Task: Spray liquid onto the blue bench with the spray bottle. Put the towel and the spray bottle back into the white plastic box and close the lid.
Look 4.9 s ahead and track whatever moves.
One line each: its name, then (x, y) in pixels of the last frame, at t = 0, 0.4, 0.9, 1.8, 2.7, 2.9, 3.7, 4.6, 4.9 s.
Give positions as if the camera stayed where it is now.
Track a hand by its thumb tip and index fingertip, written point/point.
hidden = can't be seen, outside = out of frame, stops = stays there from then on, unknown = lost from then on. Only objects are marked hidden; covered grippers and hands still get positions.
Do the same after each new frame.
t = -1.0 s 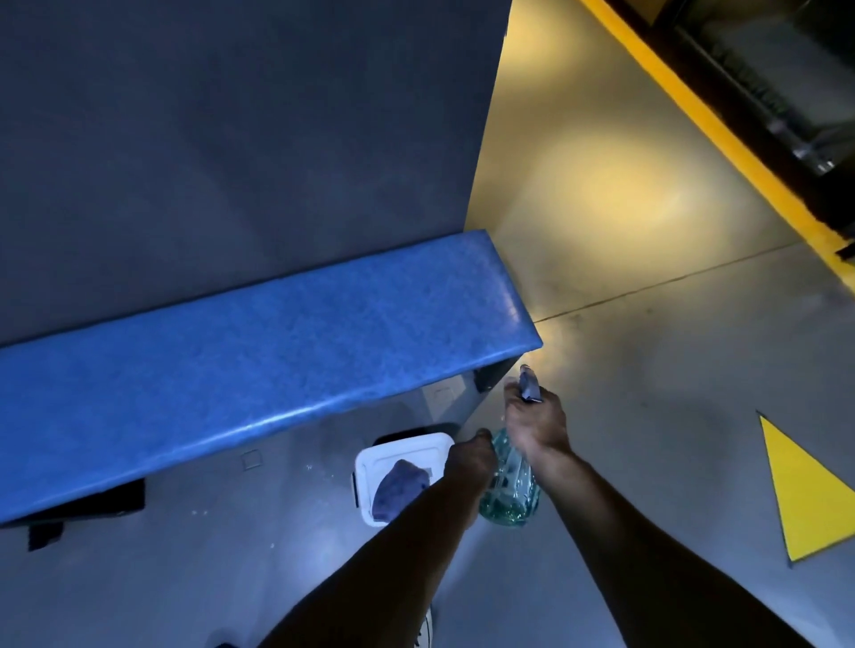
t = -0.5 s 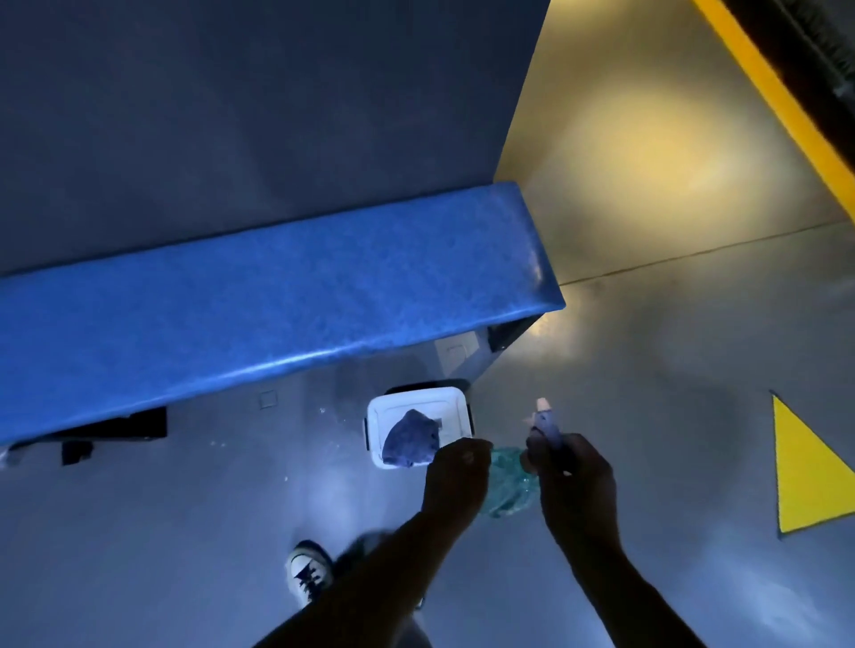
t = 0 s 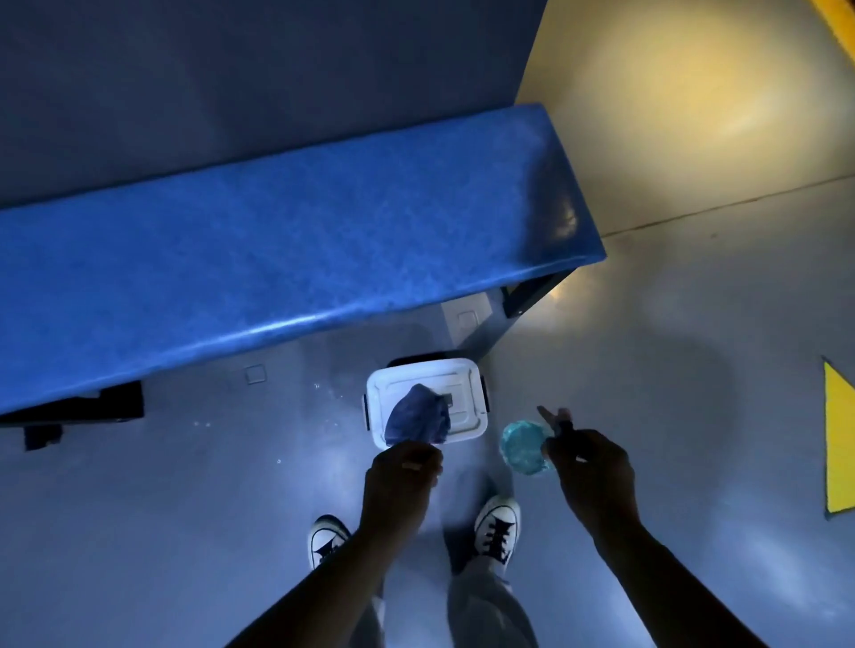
green spray bottle: (532, 445) (515, 416) (516, 414) (522, 416) (522, 416) (522, 416) (522, 416) (525, 419) (513, 410)
blue towel: (418, 417) (418, 417) (425, 414) (427, 483) (427, 483) (427, 483) (427, 483) (435, 472) (432, 441)
white plastic box lid: (427, 402) (427, 402) (427, 402) (427, 402) (437, 435) (454, 475) (521, 480) stops
left hand: (438, 460)/(446, 465) (421, 436)/(419, 426) (415, 424)/(415, 414) (398, 449)/(399, 446) (386, 448)/(388, 440) (401, 487)/(397, 475) (473, 494)/(473, 491) (430, 477)/(434, 465) (426, 441)/(438, 435)
right hand: (549, 441)/(550, 440) (525, 414)/(527, 416) (520, 416)/(533, 410) (482, 407)/(481, 405) (490, 433)/(490, 424) (507, 472)/(509, 461) (555, 483)/(566, 471) (507, 434)/(524, 413) (493, 427)/(512, 404)

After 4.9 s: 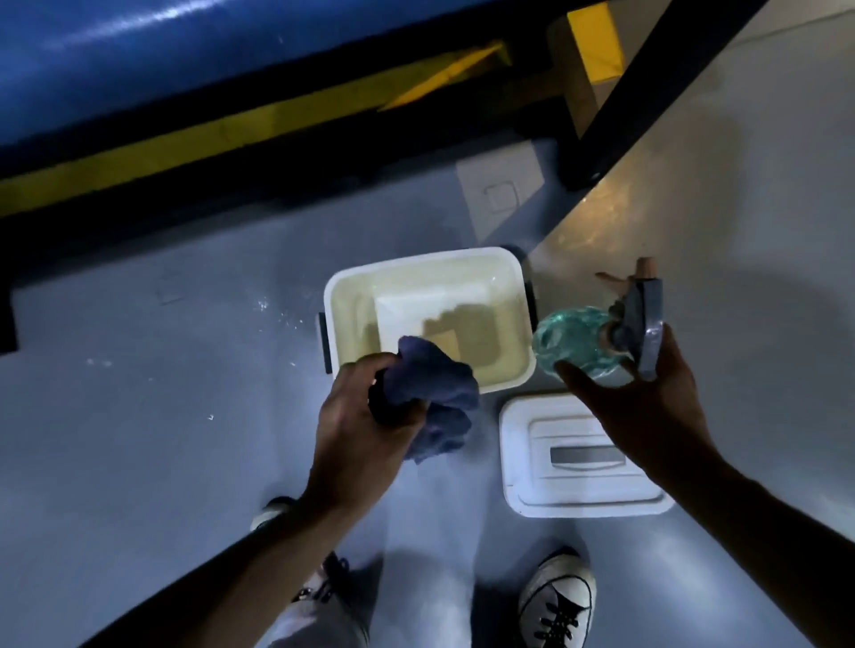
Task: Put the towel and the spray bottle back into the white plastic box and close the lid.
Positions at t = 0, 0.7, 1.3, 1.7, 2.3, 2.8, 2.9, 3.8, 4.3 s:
green spray bottle: (597, 337) (458, 331) (447, 337) (434, 331) (434, 331) (434, 331) (434, 331) hidden hidden
blue towel: (430, 395) (399, 329) (399, 329) (399, 329) (399, 329) (399, 329) (399, 329) hidden hidden
white plastic box lid: (585, 456) (585, 456) (585, 456) (585, 456) (589, 455) (554, 436) (515, 412) (426, 326) (429, 326)
left hand: (414, 397)/(435, 385) (370, 372)/(378, 368) (391, 369)/(398, 373) (507, 441)/(508, 442) (517, 456)/(509, 445) (452, 465)/(442, 440) (415, 442)/(402, 415) (357, 364)/(353, 347) (350, 328)/(340, 348)
right hand: (558, 370)/(604, 321) (447, 361)/(455, 301) (461, 343)/(475, 311) (636, 436)/(645, 434) (658, 452)/(677, 449) (648, 415)/(667, 399) (611, 390)/(628, 371) (502, 330)/(520, 324) (497, 310)/(514, 324)

